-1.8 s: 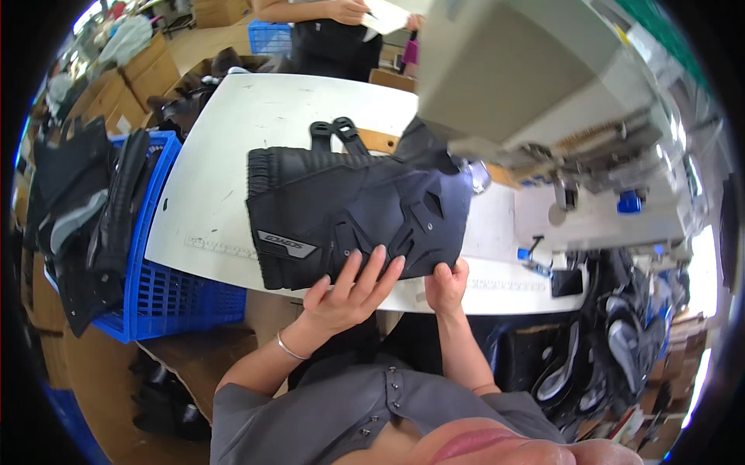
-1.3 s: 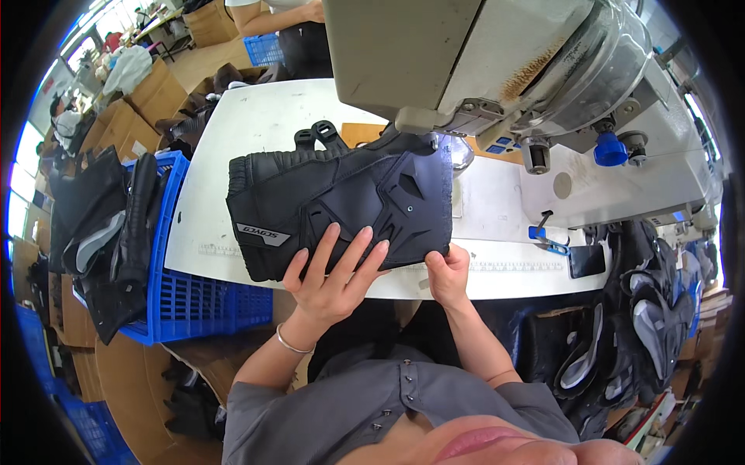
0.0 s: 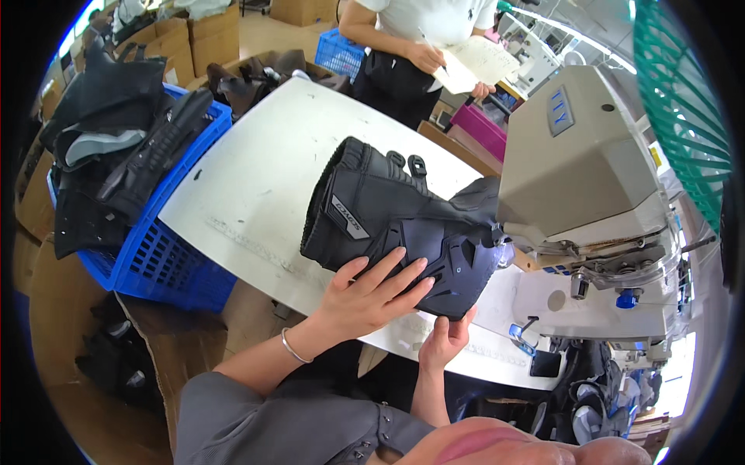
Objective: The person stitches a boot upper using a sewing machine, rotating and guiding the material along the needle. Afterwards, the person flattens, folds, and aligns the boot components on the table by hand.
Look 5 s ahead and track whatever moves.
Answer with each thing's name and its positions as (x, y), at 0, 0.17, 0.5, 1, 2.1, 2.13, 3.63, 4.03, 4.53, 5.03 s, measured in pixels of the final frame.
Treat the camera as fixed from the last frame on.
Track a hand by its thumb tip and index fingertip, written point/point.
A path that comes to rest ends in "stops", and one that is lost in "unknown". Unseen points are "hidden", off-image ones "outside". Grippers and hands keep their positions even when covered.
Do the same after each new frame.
black boot upper with straps: (405, 232) (403, 232) (407, 236) (414, 248) (441, 204) (441, 203) (309, 300) (335, 361) (356, 333) (364, 314)
left hand: (408, 300)/(423, 280) (409, 298)/(425, 279) (411, 300)/(421, 291) (423, 306)/(436, 292) (441, 242)/(459, 226) (443, 240)/(460, 225) (288, 312)/(270, 261) (399, 288)/(385, 323) (426, 226)/(417, 267) (349, 256)/(366, 228)
right hand: (445, 316)/(446, 300) (440, 311)/(448, 294) (441, 310)/(441, 301) (458, 311)/(455, 304) (471, 302)/(480, 289) (471, 307)/(481, 294) (362, 342)/(364, 292) (384, 372)/(374, 350) (425, 347)/(414, 326) (420, 312)/(412, 297)

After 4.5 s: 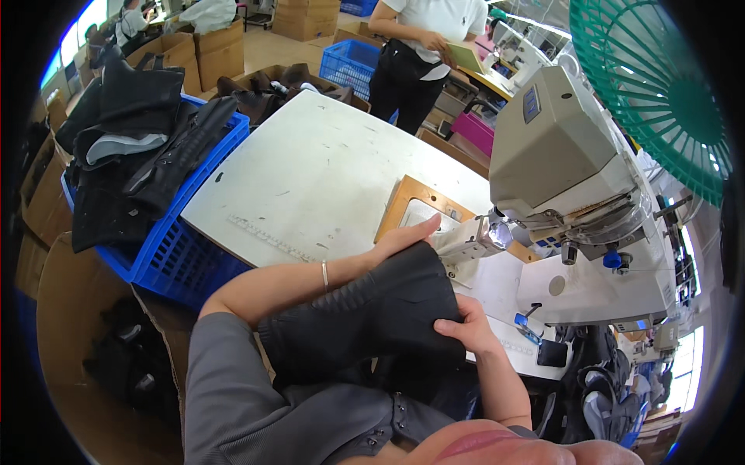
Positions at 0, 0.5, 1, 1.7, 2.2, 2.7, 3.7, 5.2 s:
black boot upper with straps: (372, 314) (379, 298) (409, 232) (408, 208) (351, 309) (364, 339) (406, 267) (422, 220)
left hand: (432, 215)/(426, 252) (367, 239)/(380, 215) (360, 305)/(399, 251) (329, 196)/(387, 192) (412, 177)/(392, 238) (414, 257)/(416, 282) (461, 200)/(463, 202) (375, 212)/(407, 209)
right hand: (436, 324)/(425, 307) (430, 293)/(422, 282) (459, 245)/(448, 232) (448, 219)/(432, 211) (390, 289)/(366, 285) (417, 329)/(406, 326) (479, 265)/(471, 253) (434, 302)/(427, 299)

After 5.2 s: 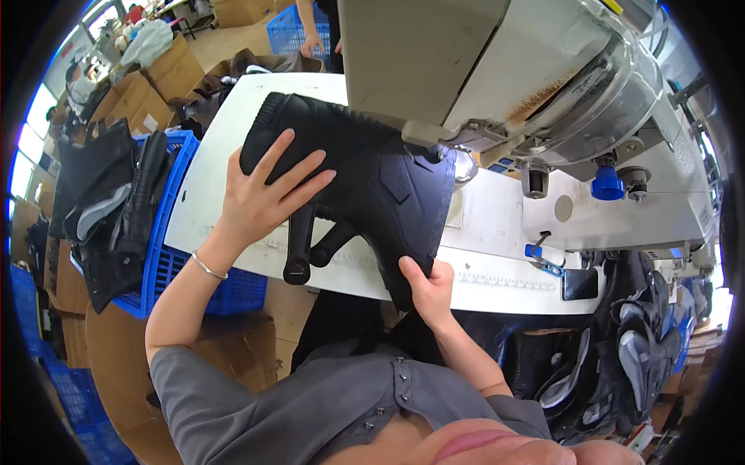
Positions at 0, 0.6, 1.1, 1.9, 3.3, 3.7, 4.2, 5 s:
black boot upper with straps: (355, 174) (370, 169) (381, 170) (365, 174) (314, 221) (309, 219) (306, 221) (269, 245)
left hand: (297, 185)/(327, 170) (296, 171)/(333, 143) (303, 136)/(342, 116) (284, 187)/(309, 147) (264, 242)/(267, 210) (258, 240)/(261, 205) (268, 243)/(266, 209) (253, 276)/(249, 260)
right hand: (400, 261)/(394, 258) (417, 227)/(406, 235) (429, 187)/(415, 190) (578, 282)/(590, 287) (570, 276)/(593, 293) (487, 281)/(489, 271) (445, 167)/(430, 153) (465, 153)/(449, 141)

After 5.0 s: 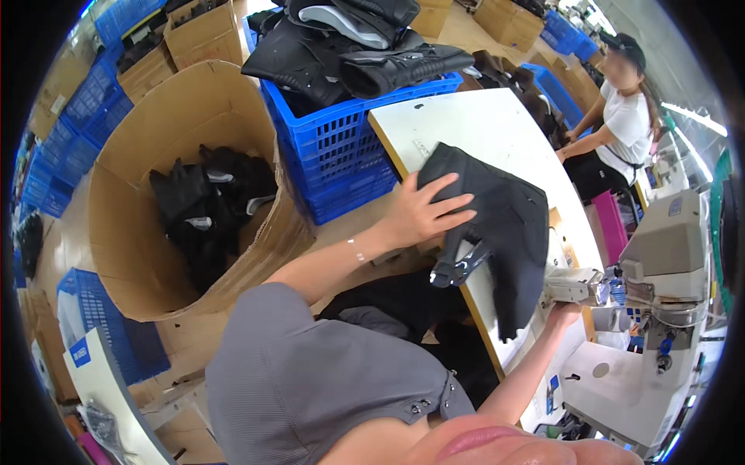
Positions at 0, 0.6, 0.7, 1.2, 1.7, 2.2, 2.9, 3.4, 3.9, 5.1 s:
black boot upper with straps: (495, 221) (180, 153) (180, 153) hidden hidden hidden hidden hidden hidden hidden
black boot upper with straps: (402, 66) (402, 66) (402, 66) (418, 68) (472, 101) (476, 178) stops
left hand: (447, 221)/(471, 212) (348, 137)/(340, 120) (348, 102)/(337, 91) (386, 52)/(380, 65) (438, 118)/(435, 117) (450, 217)/(444, 210) (361, 285)/(358, 284) (339, 285)/(337, 280) (358, 296)/(353, 295) (376, 227)/(379, 223)
right hand: (584, 290)/(580, 274) (583, 296)/(579, 282) (582, 295)/(578, 282) (567, 302)/(564, 293) (375, 273)/(389, 232) (473, 333)/(476, 320) (424, 358)/(427, 351) (418, 357)/(419, 352) (530, 388)/(542, 352) (495, 320)/(511, 288)

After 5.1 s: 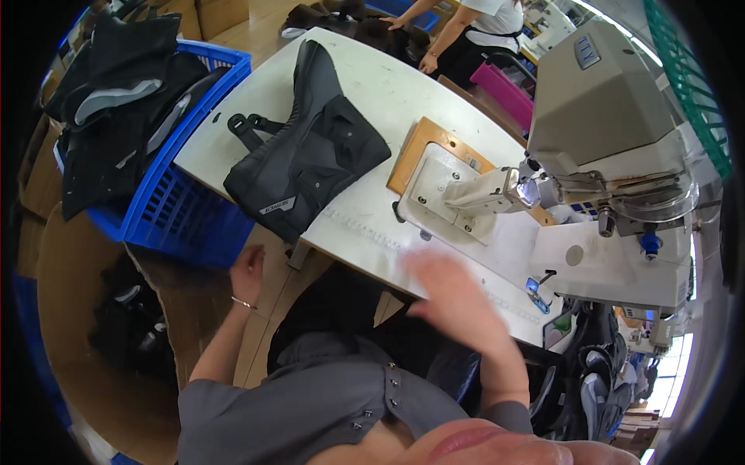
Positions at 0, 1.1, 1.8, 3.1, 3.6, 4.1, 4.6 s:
black boot upper with straps: (309, 151) (366, 273) (439, 278) (433, 313) (457, 313) (460, 309) (458, 302)
blue thread snips: (539, 302) (539, 302) (539, 302) (539, 302) (537, 307) (550, 318) (550, 318)
left hand: (259, 255)/(260, 248) (377, 260)/(375, 261) (412, 276)/(439, 262) (418, 299)/(421, 296) (451, 284)/(451, 288) (450, 277)/(450, 281) (445, 261)/(449, 282)
right hand: (413, 295)/(407, 256) (388, 263)/(413, 261) (467, 286)/(499, 285) (512, 293)/(512, 290) (530, 313)/(542, 305) (644, 344)/(647, 340) (677, 310)/(669, 307)

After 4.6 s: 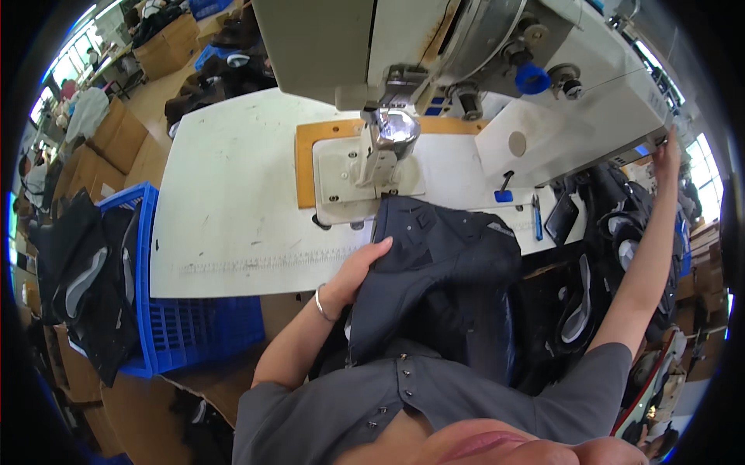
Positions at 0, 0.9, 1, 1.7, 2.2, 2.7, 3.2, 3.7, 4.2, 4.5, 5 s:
black boot upper with straps: (431, 262) (485, 194) (472, 187) (410, 168) (402, 166) (397, 170) (395, 166) (395, 168) stops
left hand: (385, 237)/(406, 250) (434, 171)/(444, 181) (420, 157)/(426, 164) (348, 155)/(363, 162) (351, 148)/(363, 150) (345, 144)/(356, 141) (353, 150)/(356, 124) (346, 149)/(353, 133) (345, 132)/(355, 129) (348, 137)/(350, 127) (348, 137)/(345, 130)
right hand: (670, 125)/(661, 127) (584, 233)/(582, 218) (576, 204)/(573, 192) (497, 113)/(499, 112) (496, 115)/(491, 114) (490, 125)/(491, 123) (491, 128)/(488, 124) (491, 129)/(487, 129) (474, 140)/(477, 132) (473, 138)/(473, 140) (471, 132)/(473, 134)

